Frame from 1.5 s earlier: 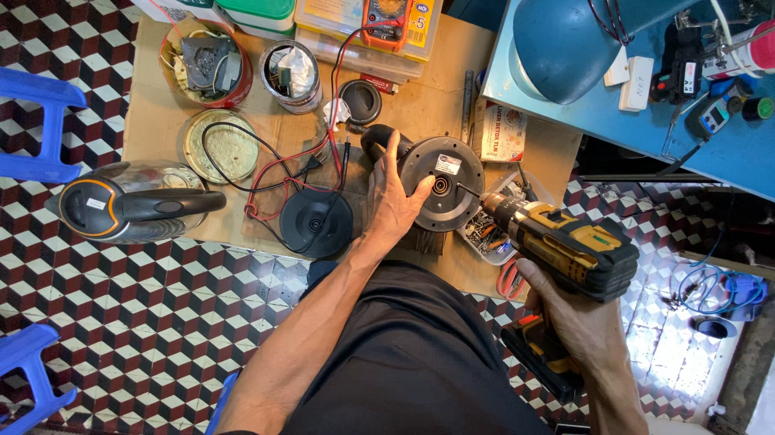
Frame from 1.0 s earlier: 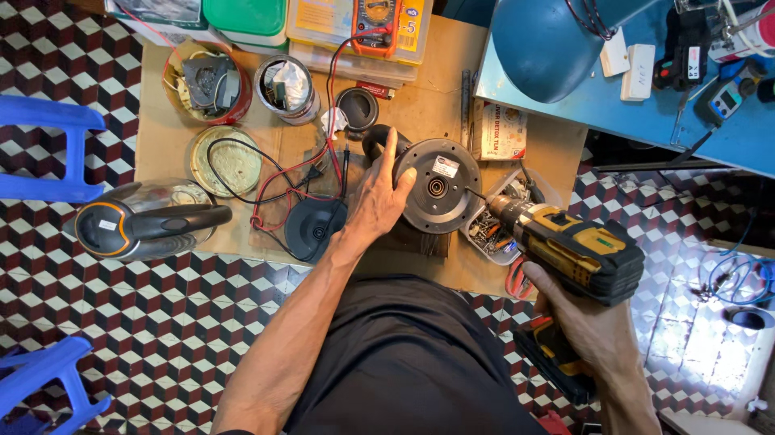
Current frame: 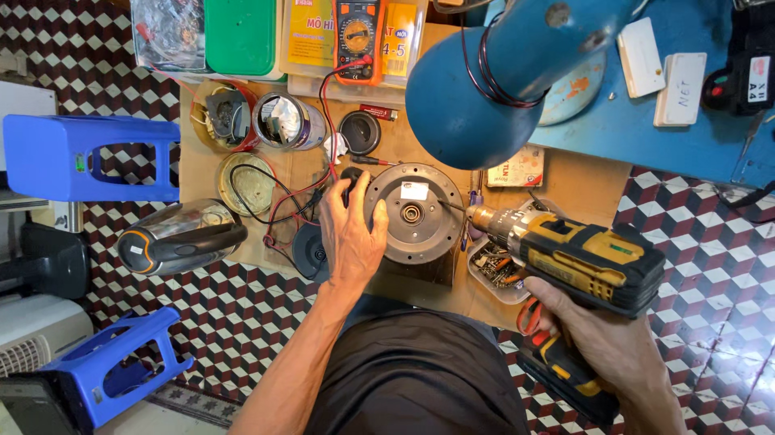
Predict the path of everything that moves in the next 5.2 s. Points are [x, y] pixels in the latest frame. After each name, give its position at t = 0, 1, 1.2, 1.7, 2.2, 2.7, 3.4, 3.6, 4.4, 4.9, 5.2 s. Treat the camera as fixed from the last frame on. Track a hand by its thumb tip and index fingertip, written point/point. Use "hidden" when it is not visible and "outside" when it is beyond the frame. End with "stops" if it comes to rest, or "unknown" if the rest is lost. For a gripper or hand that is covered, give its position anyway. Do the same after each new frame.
yellow and black cordless drill: [581, 266] [566, 294] [562, 289] [554, 298] [555, 322] [558, 322] [568, 317] [568, 313] [554, 336] [565, 339] [571, 336]
steel electric kettle with round dark grey bottom: [412, 214] [417, 235] [415, 232] [415, 234] [411, 234] [420, 234] [423, 242] [422, 244] [424, 244] [428, 250] [432, 244]
left hand: [383, 207]/[363, 175] [398, 234]/[381, 191] [396, 220]/[384, 190] [396, 219]/[389, 189] [398, 220]/[398, 196] [426, 220]/[421, 212] [428, 227]/[421, 219] [429, 229]/[424, 220] [431, 228]/[428, 218] [433, 229]/[436, 225] [442, 228]/[426, 219]
right hand: [540, 284]/[536, 279] [522, 307]/[520, 300] [518, 305]/[515, 298] [509, 309]/[508, 300] [509, 327]/[511, 323] [512, 327]/[508, 323] [518, 320]/[509, 310] [521, 317]/[513, 308] [512, 344]/[512, 345] [520, 343]/[515, 337] [527, 341]/[522, 332]

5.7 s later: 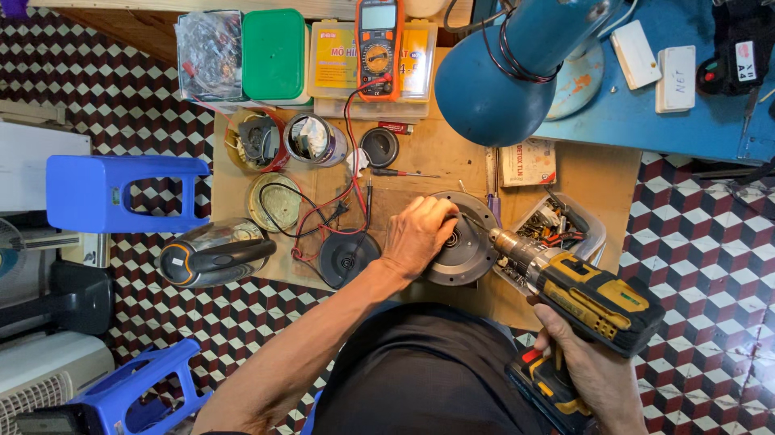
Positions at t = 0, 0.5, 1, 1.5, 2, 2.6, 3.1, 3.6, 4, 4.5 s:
yellow and black cordless drill: [586, 302] [606, 307] [608, 306] [599, 306] [603, 312] [598, 310] [602, 319] [631, 327] [630, 310] [594, 275]
left hand: [454, 223]/[452, 215] [453, 220]/[457, 215] [464, 220]/[454, 213] [425, 220]/[423, 217] [426, 213]/[432, 215] [422, 207]/[436, 212] [423, 205]/[438, 210] [422, 199]/[443, 210] [444, 289]/[401, 208] [443, 296]/[400, 212]
right hand: [545, 311]/[541, 309] [558, 307]/[551, 302] [555, 308]/[546, 299] [551, 311]/[544, 302] [552, 317]/[542, 300] [548, 316]/[536, 306] [547, 326]/[544, 319] [569, 338]/[569, 330] [570, 336]/[582, 325] [537, 308]/[563, 295]

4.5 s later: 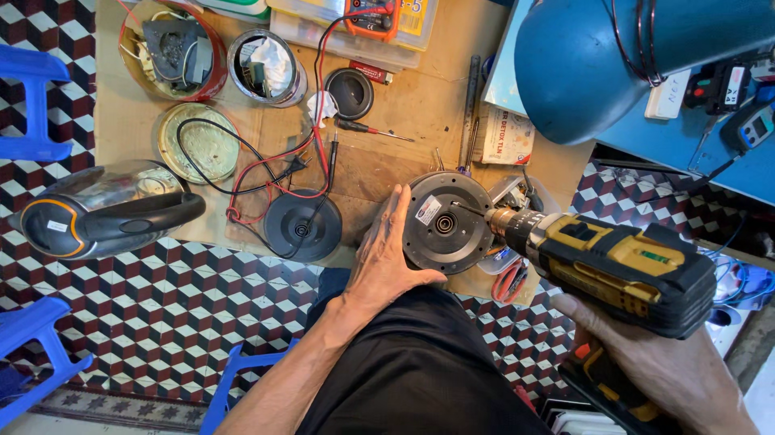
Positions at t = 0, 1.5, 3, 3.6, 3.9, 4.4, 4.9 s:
yellow and black cordless drill: [615, 275] [574, 245] [572, 254] [593, 303] [630, 323] [611, 264] [556, 228]
steel electric kettle with round dark grey bottom: [444, 224] [450, 227] [447, 222] [453, 228] [466, 235] [452, 218] [458, 199]
left hand: [441, 280]/[401, 187] [443, 281]/[410, 189] [442, 279]/[407, 186] [448, 283]/[405, 189] [441, 283]/[397, 200] [434, 278]/[398, 203] [441, 272]/[399, 211]
right hand: [562, 306]/[572, 287] [521, 281]/[511, 224] [528, 291]/[522, 230] [550, 337]/[562, 309] [577, 331]/[562, 308] [614, 259]/[591, 241] [544, 231]/[540, 219]

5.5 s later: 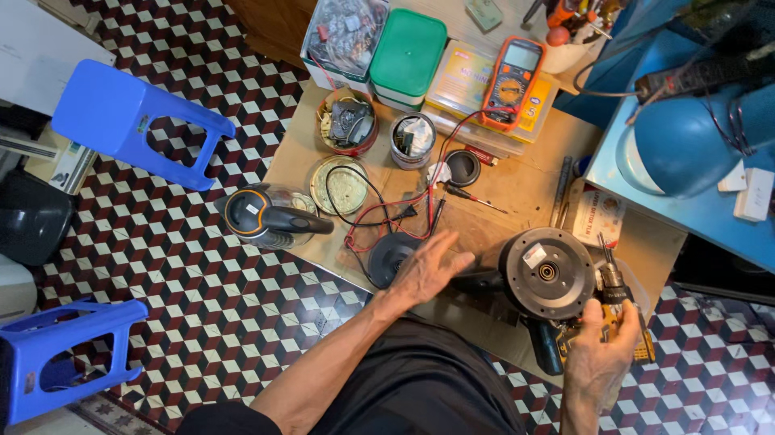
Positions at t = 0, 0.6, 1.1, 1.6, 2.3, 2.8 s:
yellow and black cordless drill: [620, 324] [620, 324] [620, 324] [620, 324] [620, 324] [590, 326]
steel electric kettle with round dark grey bottom: [541, 273] [533, 288] [528, 280] stops
Frisolac tin can filled with scraps: [413, 140] [411, 141] [395, 37] [403, 38] stops
left hand: [466, 262]/[452, 233] [429, 166]/[402, 108] [414, 66]/outside [393, 131]/[390, 126] [387, 169]/[381, 174] [463, 229]/[467, 222]
right hand: [592, 307]/[627, 307] [512, 304]/[560, 304] [509, 299]/[553, 296] [510, 304]/[553, 299] [531, 311]/[568, 306] [566, 328]/[575, 330]

